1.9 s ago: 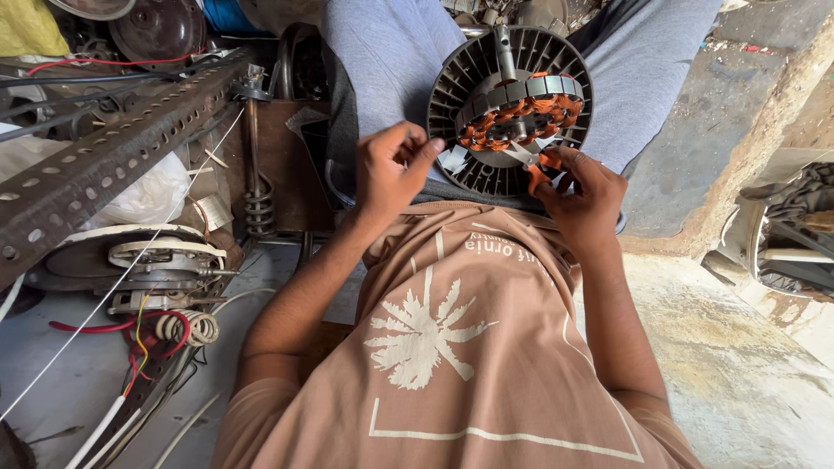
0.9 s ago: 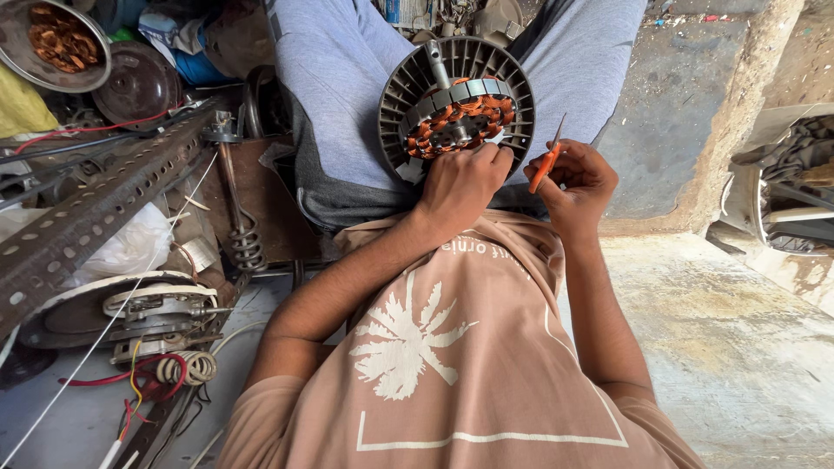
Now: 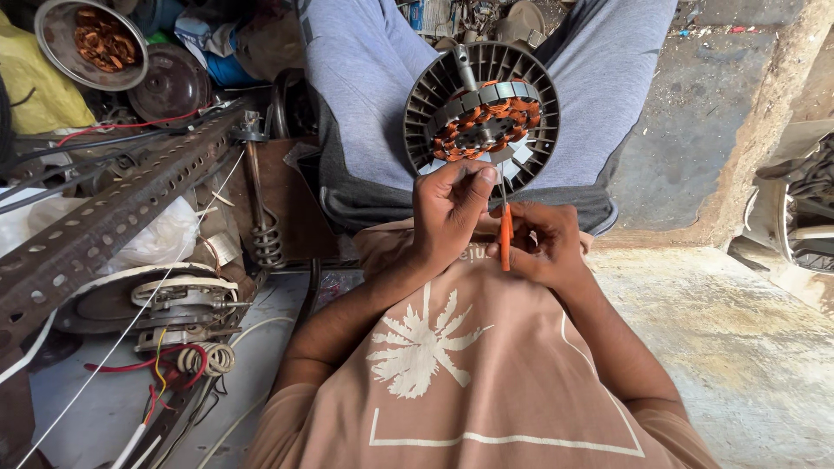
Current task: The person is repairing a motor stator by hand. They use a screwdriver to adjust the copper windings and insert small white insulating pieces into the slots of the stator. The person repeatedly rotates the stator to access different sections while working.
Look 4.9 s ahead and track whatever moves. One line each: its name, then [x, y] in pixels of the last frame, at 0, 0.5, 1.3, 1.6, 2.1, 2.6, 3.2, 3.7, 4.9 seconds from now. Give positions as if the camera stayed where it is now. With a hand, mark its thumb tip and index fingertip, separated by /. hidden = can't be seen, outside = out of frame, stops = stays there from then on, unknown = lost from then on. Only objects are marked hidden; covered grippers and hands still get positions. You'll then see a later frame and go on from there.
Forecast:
orange-handled scissors: [506, 221] [504, 225] [526, 150] [543, 146] [558, 164] [569, 174] [519, 222] [521, 228] [556, 192]
small white insulating piece: [499, 155] [496, 157] [438, 166] [438, 166] hidden hidden hidden hidden hidden
small white insulating piece: hidden hidden hidden hidden [521, 175] [513, 165] [509, 170] [506, 169] [472, 178]
left hand: [489, 173]/[497, 180] [485, 178]/[495, 183] [437, 170]/[428, 178] [434, 170]/[422, 180] [519, 183]/[517, 165] [512, 164]/[505, 162] [502, 175]/[509, 173] [499, 181]/[508, 178] [470, 178]/[466, 177]
right hand: [492, 250]/[496, 215] [493, 254]/[490, 217] [528, 162]/[539, 133] [540, 154]/[550, 134] [534, 176]/[550, 156] [544, 183]/[562, 165] [507, 251]/[511, 222] [523, 252]/[512, 227] [540, 199]/[545, 178]

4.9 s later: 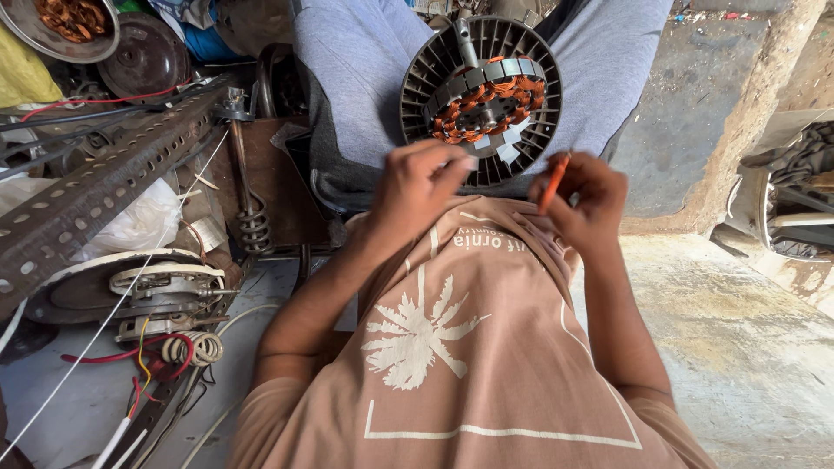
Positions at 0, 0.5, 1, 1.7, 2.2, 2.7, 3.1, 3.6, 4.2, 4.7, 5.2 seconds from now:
orange-handled scissors: [556, 177] [521, 151] [549, 155] [547, 162] [518, 207] [503, 204] [503, 200] [502, 199] [503, 199] [505, 198] [535, 148]
small white insulating piece: [470, 163] [425, 143] hidden hidden hidden hidden hidden hidden hidden hidden hidden
small white insulating piece: hidden hidden hidden [512, 173] [492, 153] [494, 149] [495, 145] [496, 144] [496, 142] [493, 141] [432, 147]
left hand: [468, 163]/[464, 162] [423, 136]/[408, 142] [413, 140]/[420, 133] [504, 175]/[501, 175] [487, 159]/[491, 155] [488, 157]/[495, 153] [490, 155]/[494, 155] [489, 152]/[493, 150] [490, 150]/[492, 151] [491, 150]/[494, 152] [427, 145]/[423, 151]
right hand: [539, 185]/[545, 163] [516, 157]/[532, 133] [530, 164]/[552, 141] [521, 180]/[536, 159] [498, 219]/[504, 195] [491, 226]/[492, 194] [491, 222]/[492, 194] [485, 221]/[487, 192] [483, 220]/[487, 191] [489, 215]/[493, 194] [528, 161]/[540, 138]

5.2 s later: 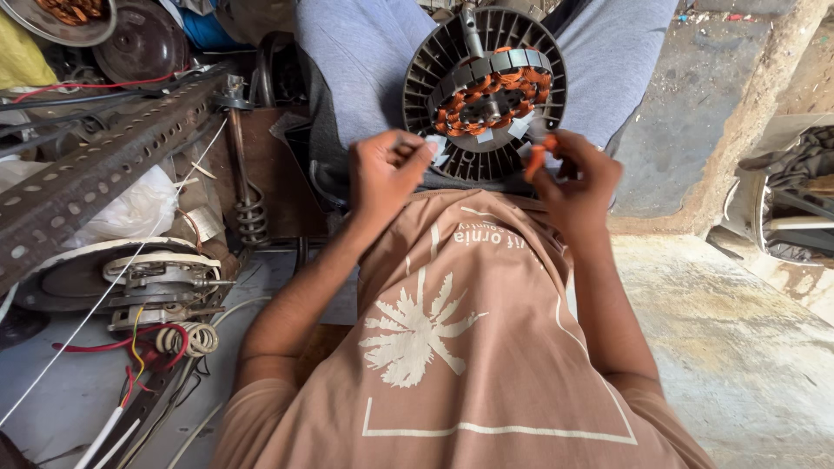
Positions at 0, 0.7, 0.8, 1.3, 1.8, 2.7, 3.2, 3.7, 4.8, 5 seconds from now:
orange-handled scissors: [540, 147] [537, 146] [529, 148] [541, 182] [508, 208] [553, 154] [532, 128] [554, 152] [510, 205] [510, 203]
small white insulating piece: hidden hidden hidden [508, 163] [501, 155] [449, 150] [435, 139] hidden hidden hidden
left hand: [431, 141]/[427, 147] [465, 170]/[458, 165] [481, 174]/[475, 165] [508, 161]/[506, 170] [496, 155]/[504, 154] [447, 153]/[440, 152] [431, 134]/[413, 148] [490, 172]/[488, 163] [498, 153]/[499, 164] [499, 151]/[501, 164]
right hand: [531, 159]/[545, 137] [534, 152]/[544, 140] [525, 153]/[539, 140] [517, 188]/[534, 170] [495, 237]/[500, 206] [538, 163]/[549, 143] [533, 142]/[546, 110] [533, 163]/[549, 143] [496, 233]/[497, 203] [496, 233]/[497, 201]

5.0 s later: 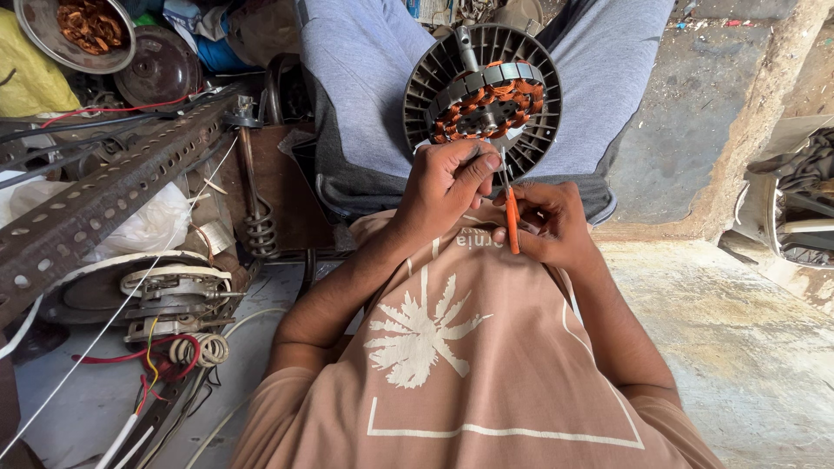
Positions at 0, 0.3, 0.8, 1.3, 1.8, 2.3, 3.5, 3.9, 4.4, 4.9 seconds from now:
orange-handled scissors: [509, 207] [512, 206] [525, 195] [530, 124] [538, 126] [552, 158] [510, 211] [523, 203] [548, 126] [536, 133]
small white insulating piece: [498, 149] [499, 147] [471, 168] [433, 147] hidden hidden hidden hidden hidden hidden
small white insulating piece: hidden hidden hidden hidden hidden hidden [498, 156] [497, 164] [461, 171] [478, 170]
left hand: [496, 157]/[499, 170] [495, 155]/[497, 171] [472, 164]/[471, 173] [432, 142]/[416, 152] [418, 134]/[410, 142] [511, 182]/[507, 178] [496, 158]/[496, 164] [494, 162]/[492, 164] [457, 171]/[453, 165] [475, 170]/[471, 170]
right hand: [496, 237]/[497, 206] [501, 235]/[501, 208] [502, 204]/[514, 197] [524, 133]/[543, 107] [532, 135]/[544, 112] [518, 182]/[536, 155] [499, 240]/[502, 220] [501, 218]/[511, 203] [543, 118]/[557, 113] [539, 151]/[548, 139]

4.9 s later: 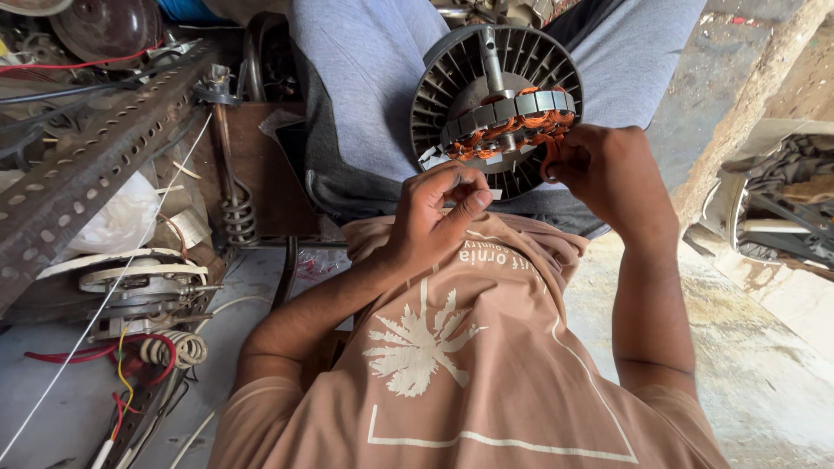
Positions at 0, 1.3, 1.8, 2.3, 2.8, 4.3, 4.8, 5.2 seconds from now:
orange-handled scissors: [553, 151] [569, 159] [569, 159] [569, 159] [569, 159] hidden hidden hidden
motor stator with copper windings and shaft: [508, 124] [514, 129] [514, 129] [514, 129] [514, 129] [491, 101] [482, 113] [475, 112]
small white insulating piece: [493, 194] [518, 218] [524, 221] [531, 224] hidden [503, 127] [500, 139] hidden
left hand: [490, 194]/[484, 192] [515, 225]/[510, 226] [512, 216]/[503, 202] [525, 220]/[519, 221] [530, 219]/[522, 215] [500, 167]/[502, 142] [496, 175]/[498, 147] [492, 166]/[500, 145]
right hand: [552, 169]/[564, 158] [526, 209]/[523, 205] [518, 205]/[519, 203] [545, 226]/[540, 210] [536, 215]/[535, 207] [518, 121]/[518, 115] [510, 132]/[510, 128] [499, 123]/[497, 122]

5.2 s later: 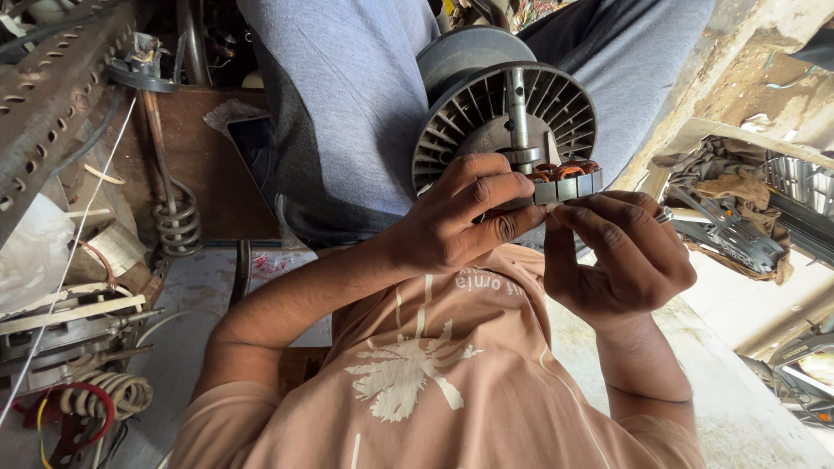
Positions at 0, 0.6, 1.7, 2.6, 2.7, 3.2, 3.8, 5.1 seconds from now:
motor stator with copper windings and shaft: [540, 186] [536, 189] [538, 192] [532, 170] [533, 166] [523, 161] [535, 172] [609, 257]
small white insulating piece: hidden hidden hidden [548, 199] hidden hidden hidden [604, 253]
left hand: [529, 224]/[549, 212] [540, 207]/[542, 126] [540, 205]/[558, 134] [546, 213]/[525, 142] [545, 209]/[529, 149] [533, 209]/[521, 177] [519, 213]/[524, 187] [561, 251]/[579, 246]
right hand: [560, 197]/[563, 201] [561, 202]/[564, 201] [572, 227]/[559, 203] [555, 206]/[570, 197] [553, 206]/[570, 199] [545, 219]/[551, 209] [529, 212]/[551, 226] [613, 249]/[628, 258]

